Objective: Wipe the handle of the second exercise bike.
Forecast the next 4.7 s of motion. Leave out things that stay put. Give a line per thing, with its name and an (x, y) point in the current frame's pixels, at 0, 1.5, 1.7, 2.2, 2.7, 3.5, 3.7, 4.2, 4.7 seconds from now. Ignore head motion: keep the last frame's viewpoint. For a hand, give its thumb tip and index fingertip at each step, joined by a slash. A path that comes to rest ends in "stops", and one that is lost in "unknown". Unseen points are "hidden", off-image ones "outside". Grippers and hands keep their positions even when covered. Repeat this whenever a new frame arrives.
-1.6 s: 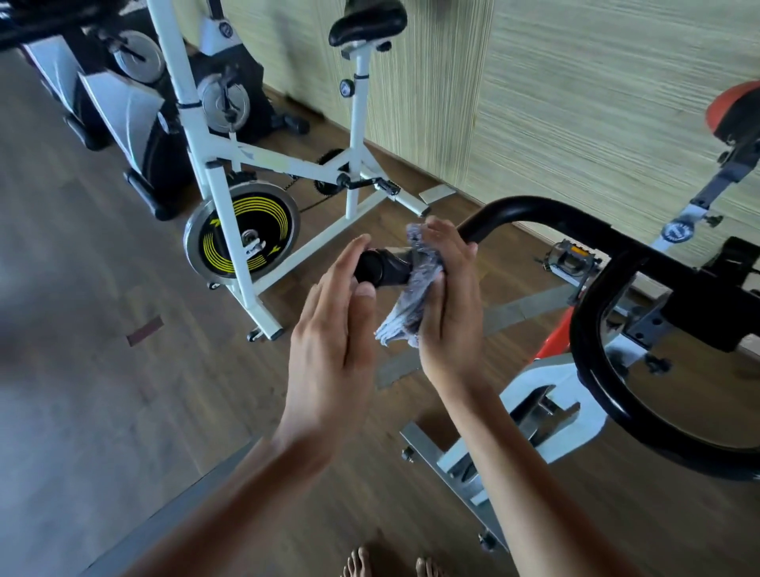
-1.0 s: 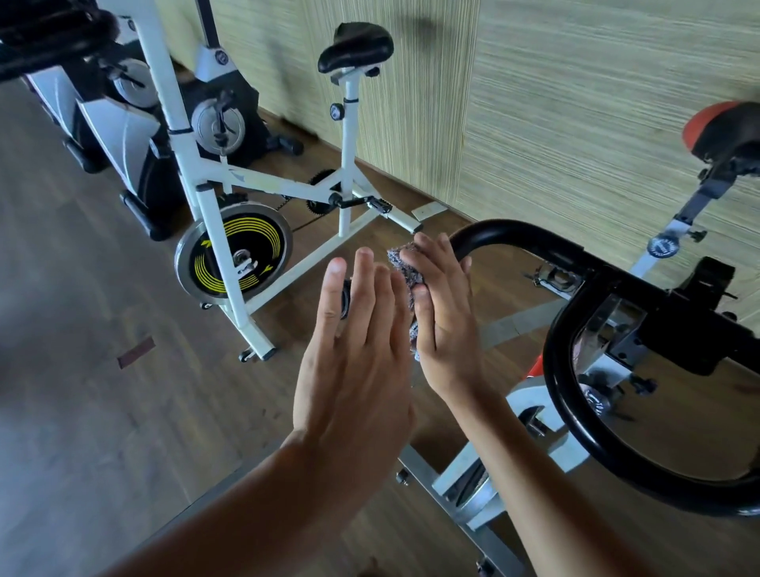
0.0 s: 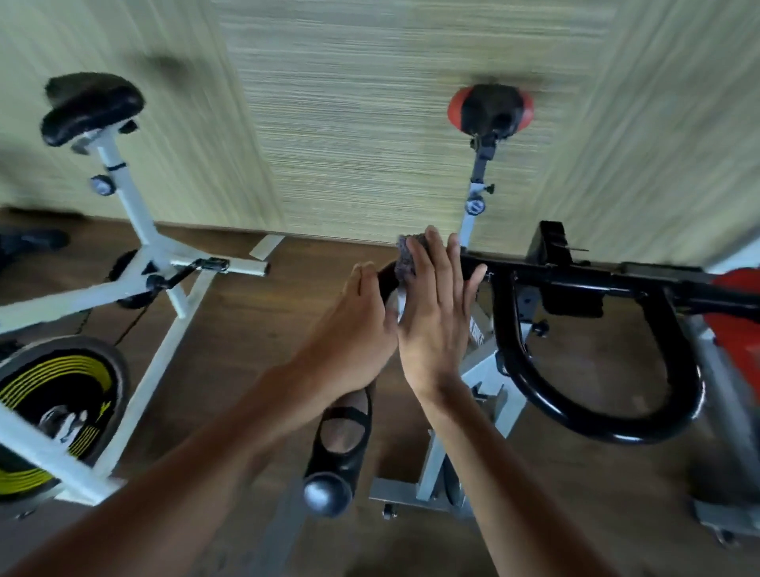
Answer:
grey cleaning cloth: (405, 264) (378, 537) outside (317, 470) (313, 458) (343, 396) (351, 379) (392, 285) (448, 255)
left hand: (394, 302)/(375, 260) (317, 423)/(358, 415) (322, 428)/(366, 430) (332, 422)/(346, 446) (300, 454)/(342, 465) (331, 314)/(382, 317) (330, 296)/(375, 327) (329, 300)/(379, 304) (330, 302)/(376, 311)
right hand: (410, 282)/(424, 237) (423, 519)/(439, 456) outside/(366, 533) (321, 489)/(359, 473) (322, 478)/(316, 520) (339, 355)/(319, 409) (346, 338)/(324, 390) (402, 249)/(346, 303) (498, 269)/(408, 267)

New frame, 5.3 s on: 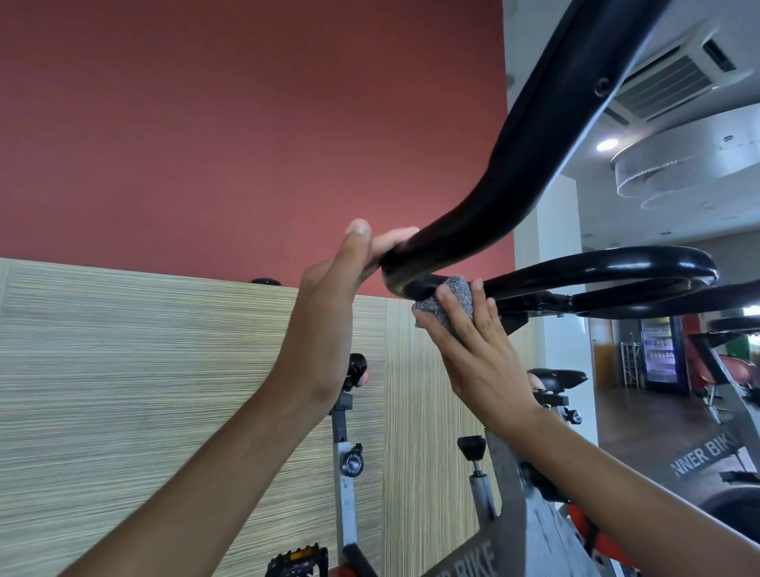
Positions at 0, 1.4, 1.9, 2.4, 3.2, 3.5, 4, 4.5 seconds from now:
grey cleaning cloth: (446, 300) (480, 203) (554, 120) (648, 89) outside outside hidden hidden
left hand: (362, 227)/(426, 236) (414, 135)/(500, 201) (444, 125)/(516, 210) (456, 164)/(504, 215) (574, 91)/(564, 134) outside outside outside
right hand: (462, 340)/(422, 296) (440, 206)/(558, 144) (592, 68)/(659, 26) (610, 67)/(558, 122) (669, 40)/(614, 110) outside unknown

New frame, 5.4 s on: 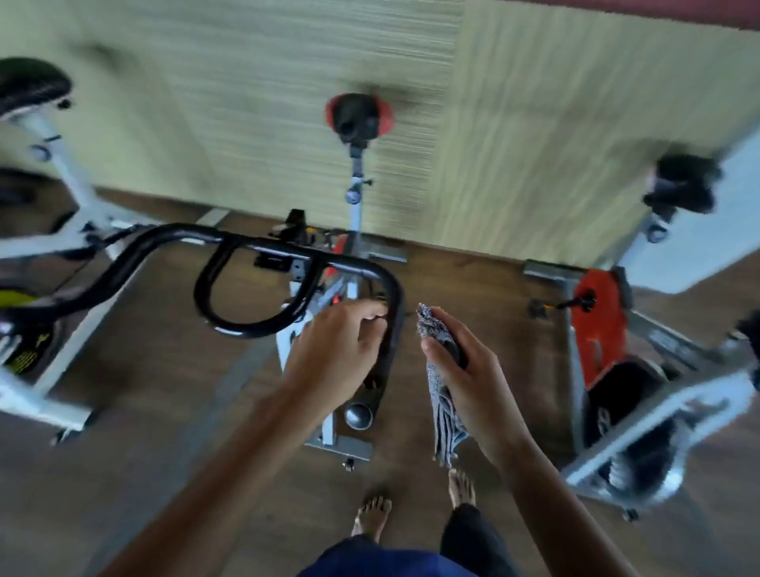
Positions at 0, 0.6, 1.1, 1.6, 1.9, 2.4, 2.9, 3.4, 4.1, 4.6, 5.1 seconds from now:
grey cleaning cloth: (441, 383) (409, 381) (365, 419) (369, 386) (375, 358) (383, 311) (391, 294) (368, 279) (315, 263) (365, 268) (366, 415)
left hand: (378, 317)/(384, 305) (340, 407)/(352, 389) (335, 420)/(354, 403) (357, 427)/(336, 405) (419, 401)/(398, 368) (411, 369)/(374, 349) (410, 328)/(377, 324) (407, 319)/(382, 322) (410, 292)/(386, 296) (420, 365)/(409, 400) (386, 404)/(360, 402)
right hand: (422, 336)/(422, 305) (408, 397)/(387, 357) (370, 427)/(346, 389) (386, 388)/(362, 361) (387, 365)/(378, 340) (394, 329)/(383, 306) (401, 295)/(379, 287) (377, 278)/(364, 273) (324, 258)/(304, 262) (363, 271)/(340, 291) (377, 402)/(341, 434)

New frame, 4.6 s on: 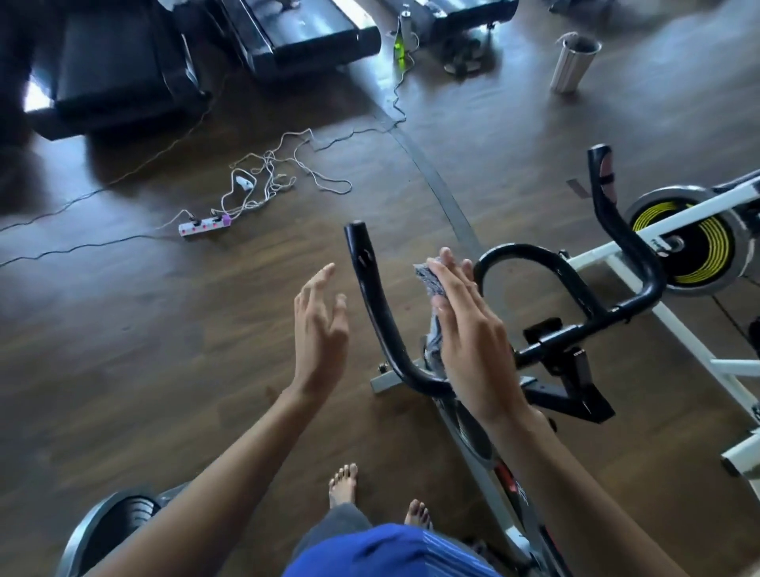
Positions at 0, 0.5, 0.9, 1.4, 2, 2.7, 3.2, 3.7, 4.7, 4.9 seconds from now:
grey cleaning cloth: (432, 303) (350, 227) (354, 246) (364, 306) (403, 376) (479, 367) (508, 345) (510, 347) (235, 252) (252, 216)
left hand: (337, 294)/(331, 264) (345, 255)/(363, 246) (341, 258)/(360, 243) (348, 271)/(353, 251) (385, 363)/(390, 330) (395, 378)/(393, 339) (396, 377)/(392, 338) (396, 379)/(394, 339) (171, 229)/(180, 212) (192, 190)/(202, 176)
right hand: (428, 293)/(426, 255) (349, 239)/(356, 205) (355, 269)/(368, 219) (382, 338)/(375, 303) (399, 399)/(413, 360) (469, 394)/(474, 361) (502, 370)/(511, 337) (508, 360)/(511, 335) (239, 222)/(242, 202) (261, 192)/(261, 168)

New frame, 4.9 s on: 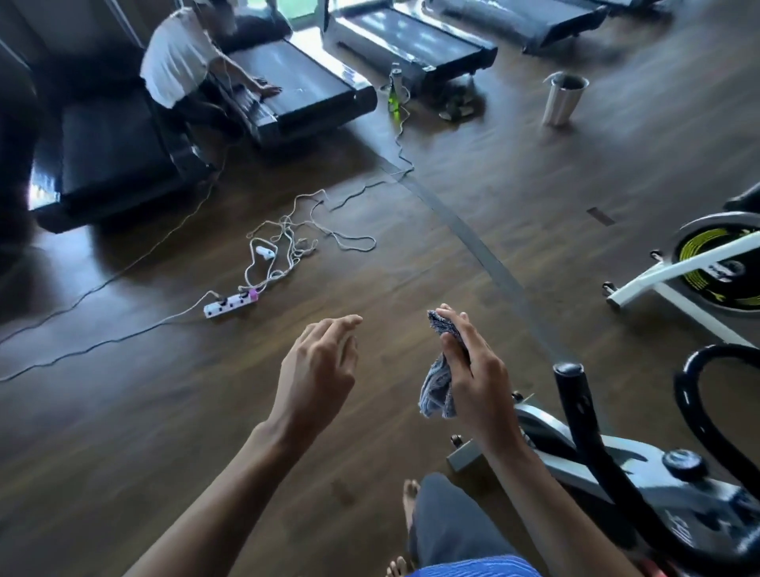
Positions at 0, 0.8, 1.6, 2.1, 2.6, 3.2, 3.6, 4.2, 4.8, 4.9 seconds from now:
grey cleaning cloth: (439, 369) (571, 247) (641, 337) outside (754, 508) outside outside (716, 553) (689, 566) (680, 546)
left hand: (350, 341)/(357, 322) (563, 218)/(581, 217) (679, 332)/(696, 364) outside (740, 467)/outside (735, 552)/outside (721, 546)/outside (661, 507)/(705, 565) (677, 531)/outside (667, 507)/(677, 574)
right hand: (443, 337)/(439, 309) (603, 239)/(620, 239) (667, 357)/(707, 378) outside (723, 494)/outside (695, 551)/outside (671, 537)/outside (611, 429)/(625, 437) (603, 397)/(601, 415) (590, 379)/(593, 405)

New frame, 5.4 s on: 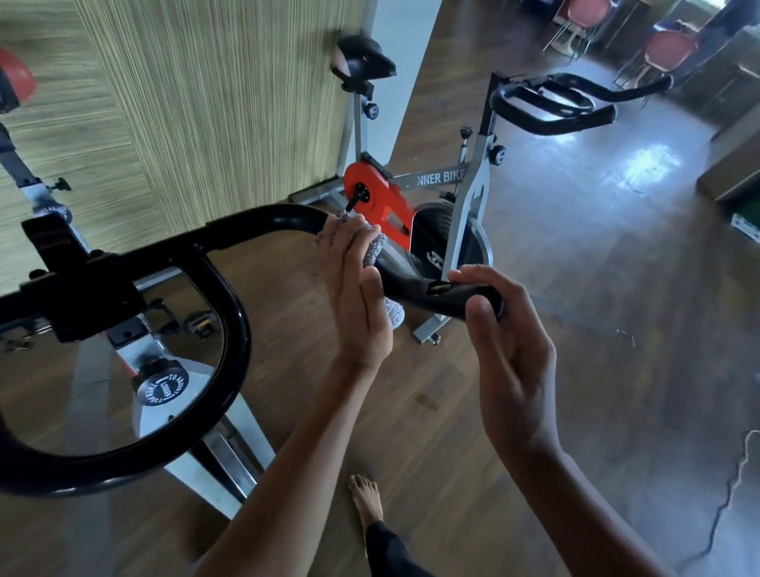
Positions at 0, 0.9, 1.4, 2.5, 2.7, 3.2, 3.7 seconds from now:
grey cleaning cloth: (375, 252) (478, 298) (410, 296) hidden hidden (345, 263) (595, 346)
left hand: (362, 257)/(370, 232) (474, 301)/(471, 268) (407, 269)/(415, 270) (263, 282)/(262, 271) (265, 283)/(262, 274) (268, 252)/(266, 248) (419, 274)/(406, 263)
right hand: (477, 302)/(462, 279) (514, 301)/(486, 290) (466, 255)/(443, 250) (313, 219)/(353, 214) (314, 217)/(343, 214) (347, 205)/(351, 179) (611, 255)/(573, 191)

